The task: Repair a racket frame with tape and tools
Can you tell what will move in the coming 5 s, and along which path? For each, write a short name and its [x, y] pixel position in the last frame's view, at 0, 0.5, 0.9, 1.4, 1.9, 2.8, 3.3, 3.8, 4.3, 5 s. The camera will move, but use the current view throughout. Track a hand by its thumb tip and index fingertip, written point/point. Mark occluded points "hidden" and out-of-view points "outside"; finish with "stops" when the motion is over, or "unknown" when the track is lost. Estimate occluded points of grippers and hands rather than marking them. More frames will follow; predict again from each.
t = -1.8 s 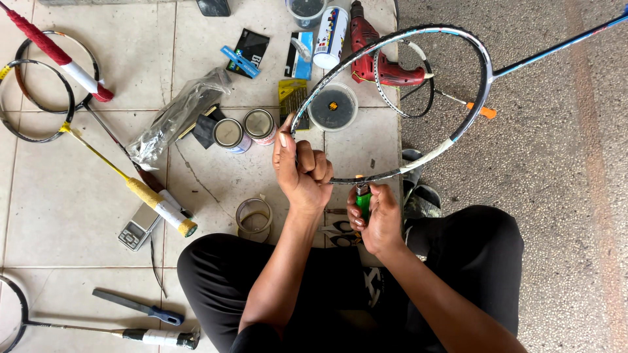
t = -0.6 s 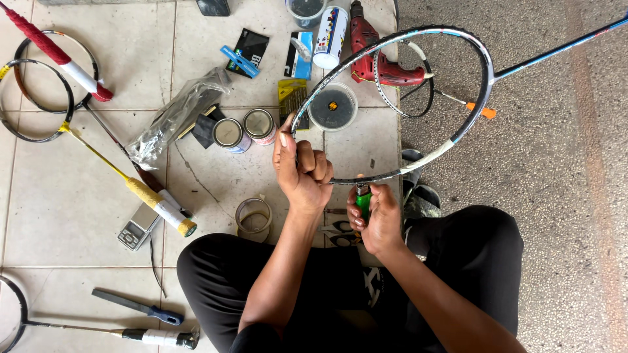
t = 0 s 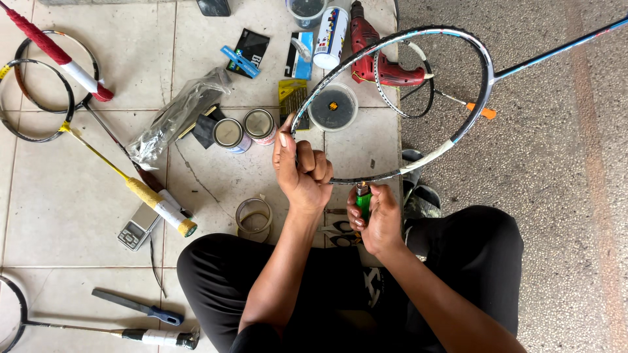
blue-handled badminton racket: [413, 103] [414, 104] [413, 104] [413, 104] [413, 104] [412, 103] [409, 104] [360, 86] [311, 92] [295, 111]
green lighter: [363, 201] [363, 201] [363, 201] [364, 201] [363, 201] [363, 200] [364, 200] [361, 166] [340, 162] [324, 186]
left hand: [284, 138]/[292, 115] [286, 137]/[294, 116] [285, 137]/[292, 115] [284, 137]/[293, 115] [286, 137]/[293, 115] [285, 136]/[292, 115] [282, 136]/[290, 115] [245, 134]/[250, 110] [210, 141]/[214, 113] [196, 143]/[194, 117]
right hand: [371, 185]/[351, 200] [371, 185]/[351, 199] [372, 185]/[351, 199] [373, 184]/[352, 198] [371, 184]/[350, 198] [371, 184]/[350, 198] [372, 183]/[351, 197] [356, 168]/[362, 147] [333, 164]/[356, 139] [353, 211]/[347, 194]

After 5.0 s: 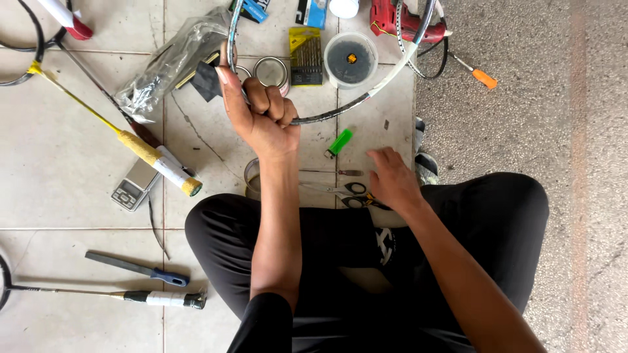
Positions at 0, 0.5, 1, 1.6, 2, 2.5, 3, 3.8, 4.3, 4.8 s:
blue-handled badminton racket: [339, 44] [328, 18] [320, 12] [332, 17] [430, 60] [594, 234] outside outside [578, 293] [567, 283]
green lighter: [339, 143] [357, 113] [360, 112] [360, 104] stops
black and yellow pliers: [369, 201] [369, 201] [369, 201] [370, 199] [436, 201] outside outside outside outside [569, 347]
left hand: [223, 75]/[220, 45] [211, 78]/[228, 64] [201, 64]/[236, 94] [216, 67]/[248, 106] [293, 65]/[305, 99] [478, 153]/[456, 116] outside/[613, 326] outside [564, 342]/[531, 334] [562, 343]/[526, 335]
right hand: [369, 170]/[363, 152] [349, 119]/[357, 108] [353, 112]/[364, 106] [378, 196]/[380, 175] [426, 207]/[432, 187] [608, 264]/[622, 260] outside outside outside/[609, 347] outside/[611, 332]

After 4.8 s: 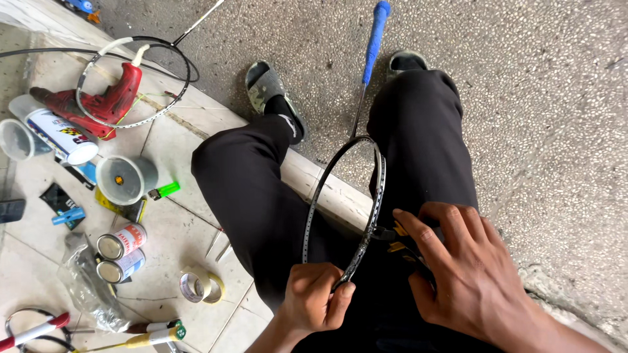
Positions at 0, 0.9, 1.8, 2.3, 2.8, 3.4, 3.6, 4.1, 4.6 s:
blue-handled badminton racket: [348, 191] [343, 198] [344, 198] [342, 198] [345, 199] [341, 198] [337, 193] [339, 180] [339, 192]
black and yellow pliers: [402, 242] [401, 253] [398, 263] [399, 264] [402, 260] [384, 258] [376, 259] [355, 275] [385, 269]
left hand: [348, 285]/[335, 293] [357, 292]/[338, 300] [356, 291]/[337, 301] [365, 292]/[348, 300] [356, 292]/[336, 300] [340, 289]/[322, 300] [335, 282]/[315, 296] [314, 269]/[296, 287] [335, 284]/[317, 294]
right hand: [417, 272]/[397, 212] [417, 261]/[403, 238] [413, 277]/[395, 222] [417, 270]/[404, 235] [417, 271]/[408, 265] [405, 270]/[373, 263] [398, 269]/[369, 260] [373, 263]/[351, 246] [397, 265]/[388, 220]

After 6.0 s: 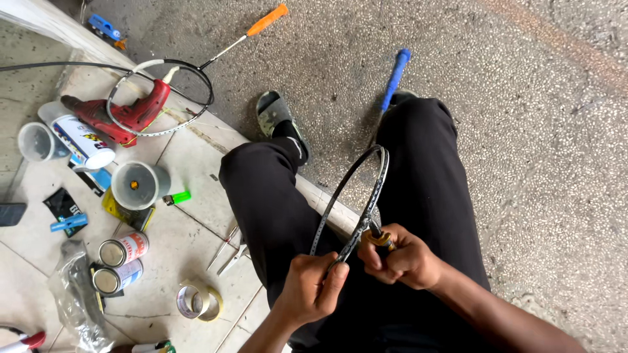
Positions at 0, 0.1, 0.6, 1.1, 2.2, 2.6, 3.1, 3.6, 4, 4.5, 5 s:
blue-handled badminton racket: [357, 191] [355, 192] [334, 183] [336, 156] [318, 140] [320, 145] [318, 146] [315, 148] [320, 137] stops
black and yellow pliers: [383, 240] [379, 238] [431, 189] [398, 173] [363, 169] [367, 171] [369, 176] [357, 177] [366, 168] [365, 169] [357, 168]
left hand: [346, 268]/[328, 284] [337, 263]/[320, 281] [307, 229]/[282, 220] [312, 117]/[284, 136] [291, 110]/[278, 133] [295, 125]/[278, 146] [285, 121]/[271, 144] [293, 126]/[277, 146] [306, 136]/[288, 153] [295, 123]/[278, 144] [298, 123]/[282, 144]
right hand: [391, 274]/[381, 263] [384, 265]/[373, 254] [423, 206]/[407, 175] [380, 178]/[378, 160] [371, 168]/[344, 142] [377, 191]/[340, 158] [381, 189]/[356, 151] [368, 182]/[346, 153] [376, 191]/[350, 161] [380, 183]/[358, 144] [367, 171]/[342, 145]

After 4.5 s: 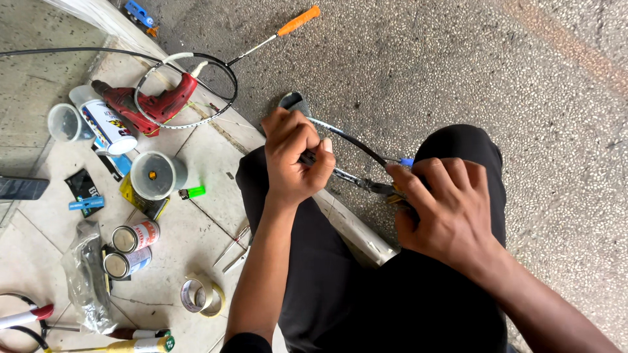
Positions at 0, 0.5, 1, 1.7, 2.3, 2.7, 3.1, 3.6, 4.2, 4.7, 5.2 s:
blue-handled badminton racket: [351, 159] [346, 160] [345, 158] [338, 158] [336, 164] [335, 160] [332, 162] [331, 166] [329, 169] [335, 171] [334, 166]
black and yellow pliers: [394, 195] [385, 193] [391, 188] [378, 190] [377, 193] [376, 189] [384, 190] [372, 193] [374, 193] [382, 189] [379, 194]
left hand: [327, 141]/[307, 162] [330, 142]/[311, 162] [322, 144]/[303, 162] [322, 141]/[304, 159] [323, 147]/[304, 165] [323, 157]/[303, 170] [317, 149]/[296, 164] stops
right hand: [407, 210]/[390, 169] [395, 197]/[372, 167] [399, 206]/[370, 163] [386, 200]/[368, 163] [385, 203]/[362, 167] [385, 210]/[359, 182] [392, 207]/[365, 161] [382, 198]/[366, 172] [374, 205]/[368, 177] [384, 199]/[378, 169] [392, 205]/[364, 170]

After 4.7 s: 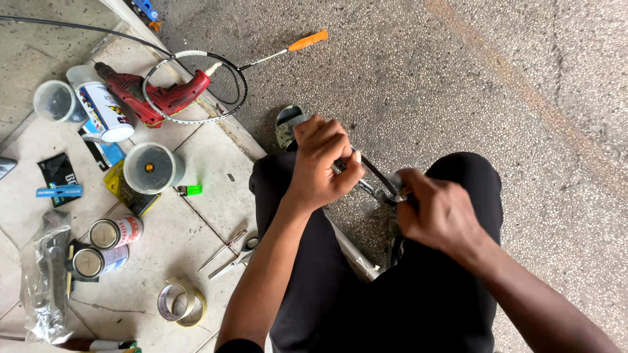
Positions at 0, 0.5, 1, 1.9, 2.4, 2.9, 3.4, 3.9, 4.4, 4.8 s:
blue-handled badminton racket: [371, 175] [370, 170] [370, 168] [369, 167] [370, 164] [374, 156] [375, 150] [377, 146] [380, 153] [375, 152]
black and yellow pliers: [402, 198] [404, 201] [399, 197] [395, 201] [407, 201] [400, 202] [372, 208] [398, 195] [401, 191] [396, 182]
left hand: [356, 153]/[338, 167] [356, 151]/[336, 163] [355, 148]/[336, 161] [358, 155]/[337, 166] [356, 149]/[337, 161] [361, 152]/[348, 151] [350, 154]/[347, 135] [351, 138]/[349, 117] [347, 138]/[342, 115] [338, 138]/[335, 113]
right hand: [403, 208]/[401, 180] [413, 213]/[394, 177] [413, 212]/[389, 175] [402, 220]/[379, 191] [413, 217]/[394, 175] [403, 218]/[380, 183] [384, 221]/[354, 195] [401, 217]/[387, 172] [409, 205]/[397, 167] [411, 190]/[391, 161]

